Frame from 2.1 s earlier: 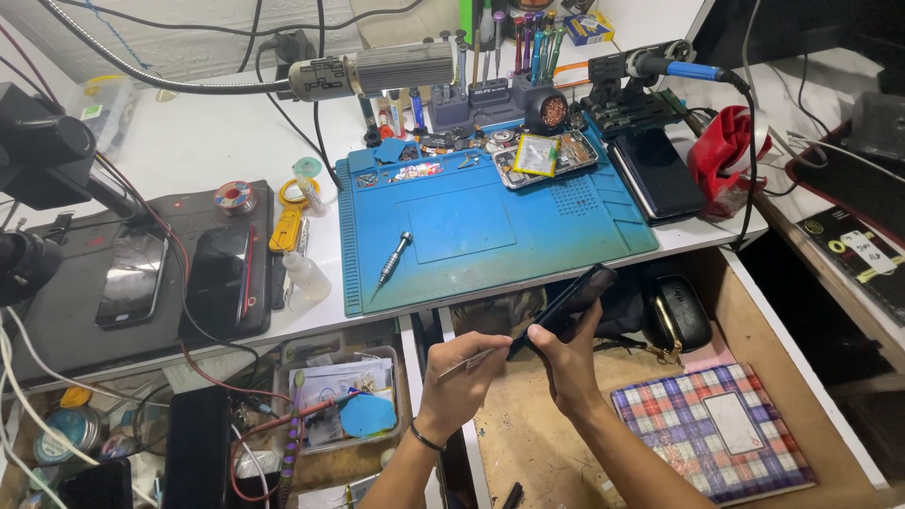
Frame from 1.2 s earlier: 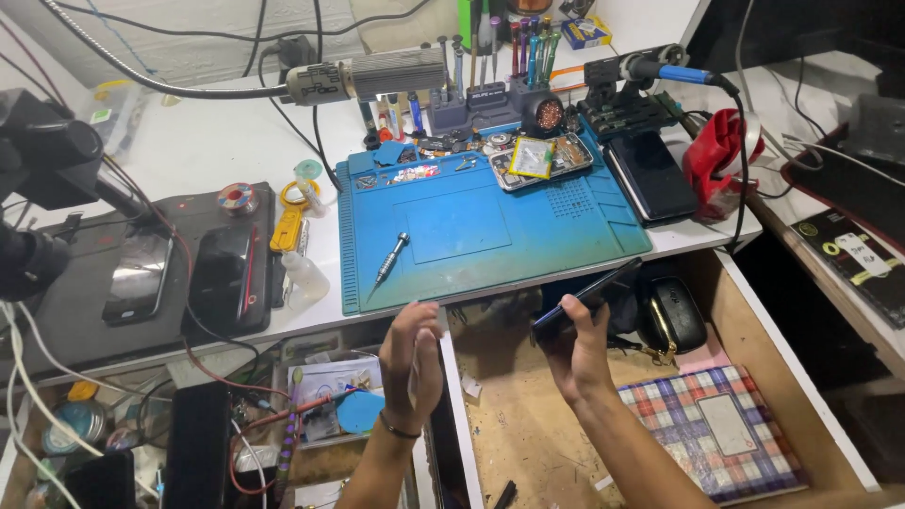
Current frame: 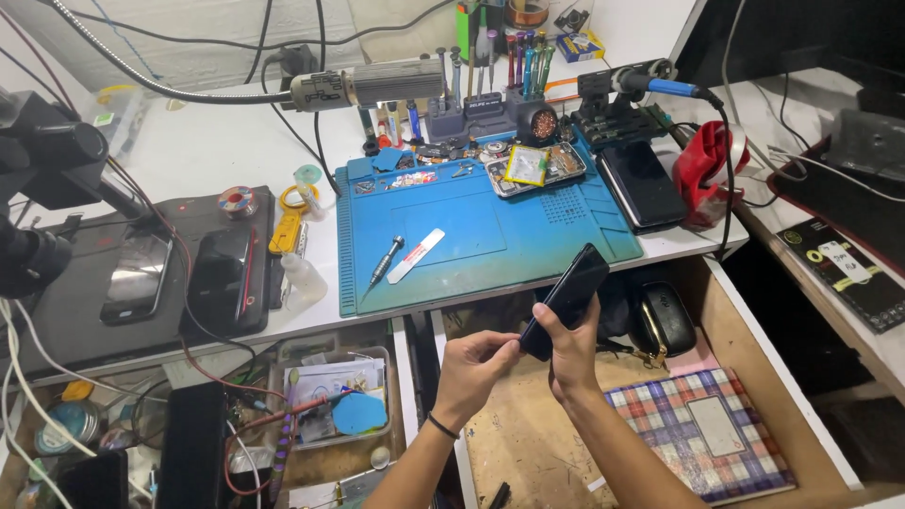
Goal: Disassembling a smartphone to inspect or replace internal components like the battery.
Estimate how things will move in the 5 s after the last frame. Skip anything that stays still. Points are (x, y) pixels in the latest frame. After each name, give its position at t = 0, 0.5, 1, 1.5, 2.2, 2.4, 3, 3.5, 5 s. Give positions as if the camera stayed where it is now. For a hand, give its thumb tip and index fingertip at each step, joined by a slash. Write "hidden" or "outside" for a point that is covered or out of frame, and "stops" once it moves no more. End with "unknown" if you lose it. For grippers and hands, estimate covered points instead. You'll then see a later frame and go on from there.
smartphone body with battery: (566, 300) (566, 304) (568, 302) (563, 300) (565, 314) (565, 315) (572, 314) (570, 308) (550, 318)
black phone back cover: (564, 298) (565, 303) (567, 300) (563, 300) (563, 312) (563, 314) (569, 313) (569, 306) (547, 318)
left hand: (518, 344)/(524, 340) (523, 351)/(527, 345) (523, 351)/(529, 348) (526, 364)/(530, 352) (529, 357)/(535, 342) (529, 360)/(537, 338) (534, 367)/(543, 336) (531, 365)/(543, 333) (505, 348)/(511, 324)
right hand: (538, 307)/(576, 277) (540, 309)/(570, 284) (542, 310)/(575, 278) (522, 326)/(589, 265) (554, 314)/(559, 311) (557, 315)/(559, 327) (571, 308)/(564, 328) (570, 309)/(565, 304) (535, 315)/(580, 264)

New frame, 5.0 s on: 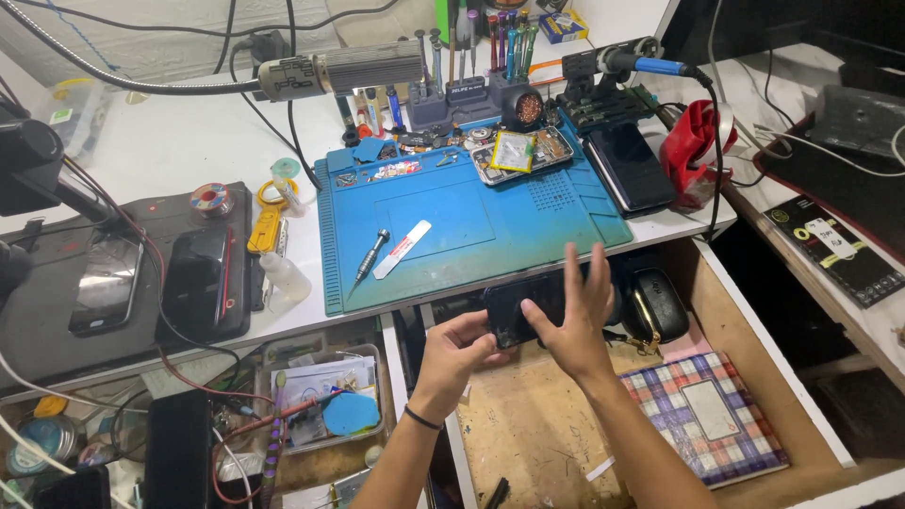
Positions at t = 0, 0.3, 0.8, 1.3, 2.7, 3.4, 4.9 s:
smartphone body with battery: (540, 305) (520, 320) (518, 328) (519, 319) (502, 318) (505, 357) (517, 361)
black phone back cover: (537, 305) (517, 320) (515, 328) (516, 319) (501, 318) (505, 357) (517, 361)
left hand: (496, 338)/(501, 313) (487, 342)/(494, 317) (495, 346)/(502, 329) (496, 342)/(500, 319) (479, 321)/(479, 309) (468, 318)/(463, 294) (473, 325)/(480, 302)
right hand: (525, 303)/(569, 249) (507, 351)/(501, 287) (521, 360)/(503, 282) (524, 349)/(513, 271) (494, 354)/(513, 278) (496, 320)/(497, 303) (511, 324)/(503, 304)

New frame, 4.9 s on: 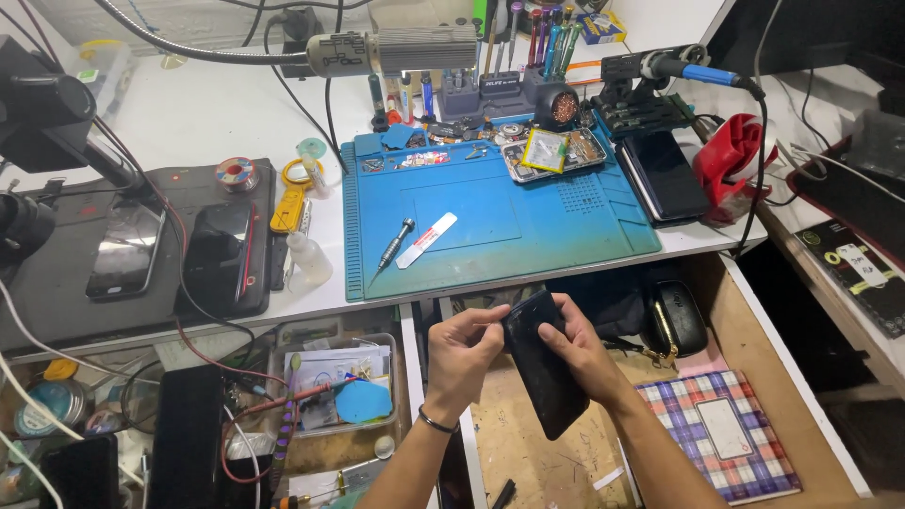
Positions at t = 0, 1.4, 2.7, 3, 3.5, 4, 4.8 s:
smartphone body with battery: (544, 363) (550, 352) (565, 303) (563, 305) (558, 307) (530, 325) (521, 342)
black phone back cover: (544, 363) (547, 352) (561, 301) (559, 303) (554, 305) (520, 324) (508, 342)
left hand: (503, 322)/(512, 301) (515, 349)/(535, 319) (530, 358)/(556, 340) (522, 353)/(549, 335) (520, 356)/(542, 309) (506, 327)/(500, 278) (494, 323)/(498, 295)
right hand: (541, 325)/(532, 304) (557, 307)/(564, 282) (569, 296)/(557, 267) (568, 298)/(553, 269) (554, 306)/(562, 264) (518, 348)/(535, 274) (503, 379)/(519, 289)

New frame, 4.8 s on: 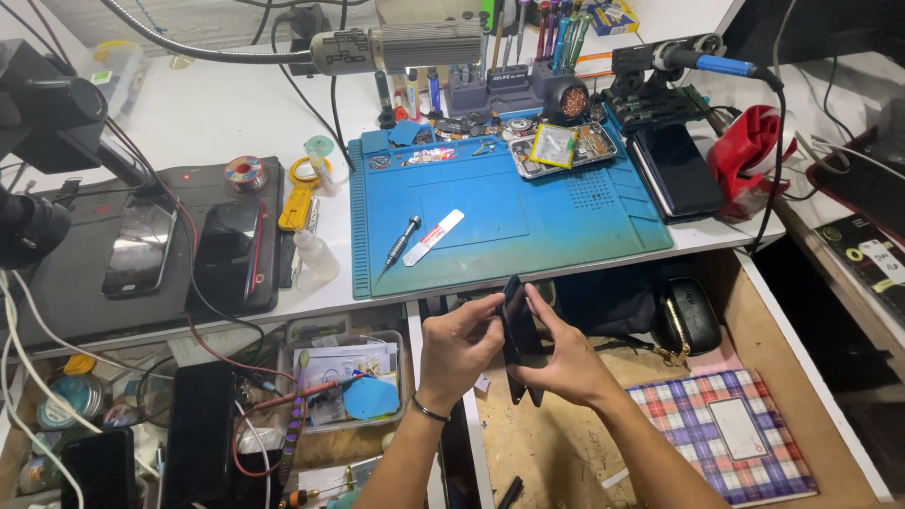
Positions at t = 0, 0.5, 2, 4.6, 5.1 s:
smartphone body with battery: (527, 339) (527, 353) (531, 332) (530, 310) (536, 315)
left hand: (500, 321)/(504, 293) (495, 314)/(495, 288) (525, 325)/(518, 278) unknown
right hand: (510, 377)/(526, 286) (506, 380)/(521, 306) (511, 371)/(530, 284) (537, 316)/(508, 303) (541, 310)/(518, 308)

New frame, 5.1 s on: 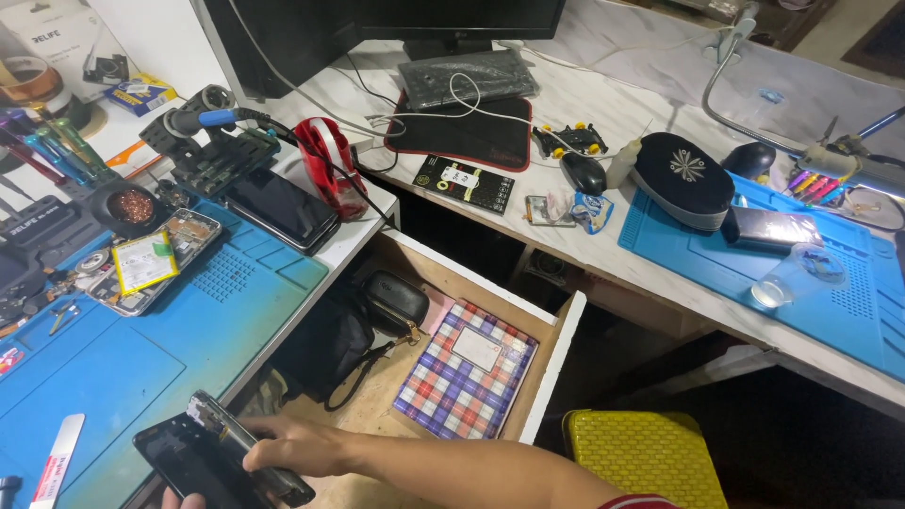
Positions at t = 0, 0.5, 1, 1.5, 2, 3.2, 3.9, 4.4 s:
smartphone body with battery: (252, 450) (261, 445) (274, 443) (277, 428) (277, 425) (305, 359) (308, 354) (291, 352)
black phone back cover: hidden (219, 482) (215, 500) (191, 507) (174, 507) outside stops
right hand: (243, 449)/(234, 456) (256, 448)/(257, 454) (271, 432)/(249, 460) (283, 421)/(227, 422) (283, 413)/(224, 413) (310, 361)/(274, 328) (309, 356)/(280, 329) (296, 357)/(289, 338)

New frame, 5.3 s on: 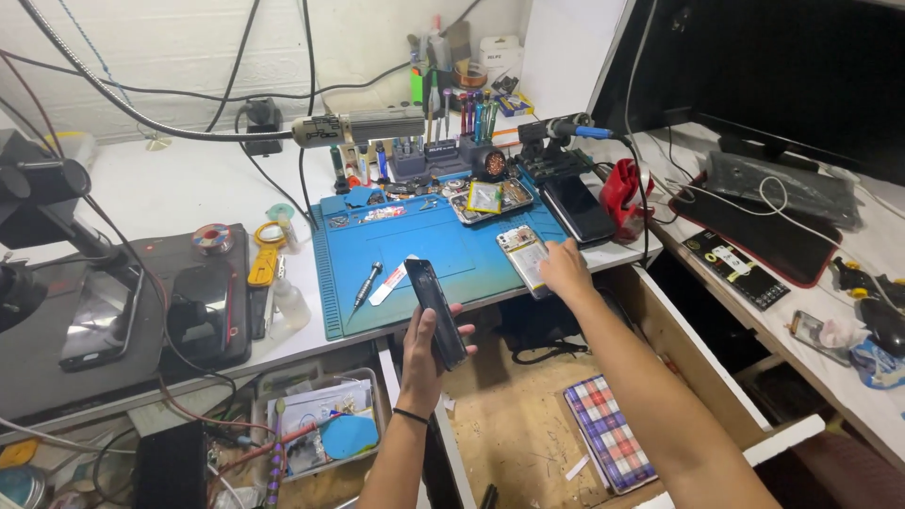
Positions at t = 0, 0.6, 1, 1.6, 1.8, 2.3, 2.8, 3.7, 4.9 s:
black phone back cover: (436, 312) (476, 326) (476, 329) (505, 308) (504, 307) (498, 310) (489, 320) (482, 312) (477, 311)
left hand: (429, 306)/(434, 292) (462, 318)/(482, 317) (463, 322)/(459, 349) (481, 332)/(486, 349) (477, 327)/(486, 340) (503, 353)/(464, 297) (484, 357)/(459, 301) (466, 346)/(461, 296) (461, 342)/(466, 296)
right hand: (542, 264)/(547, 245) (489, 324)/(458, 325) (500, 315)/(472, 330) (530, 299)/(501, 303) (529, 298)/(502, 304) (509, 320)/(517, 343) (496, 339)/(502, 351) (508, 321)/(494, 333) (512, 339)/(492, 326)

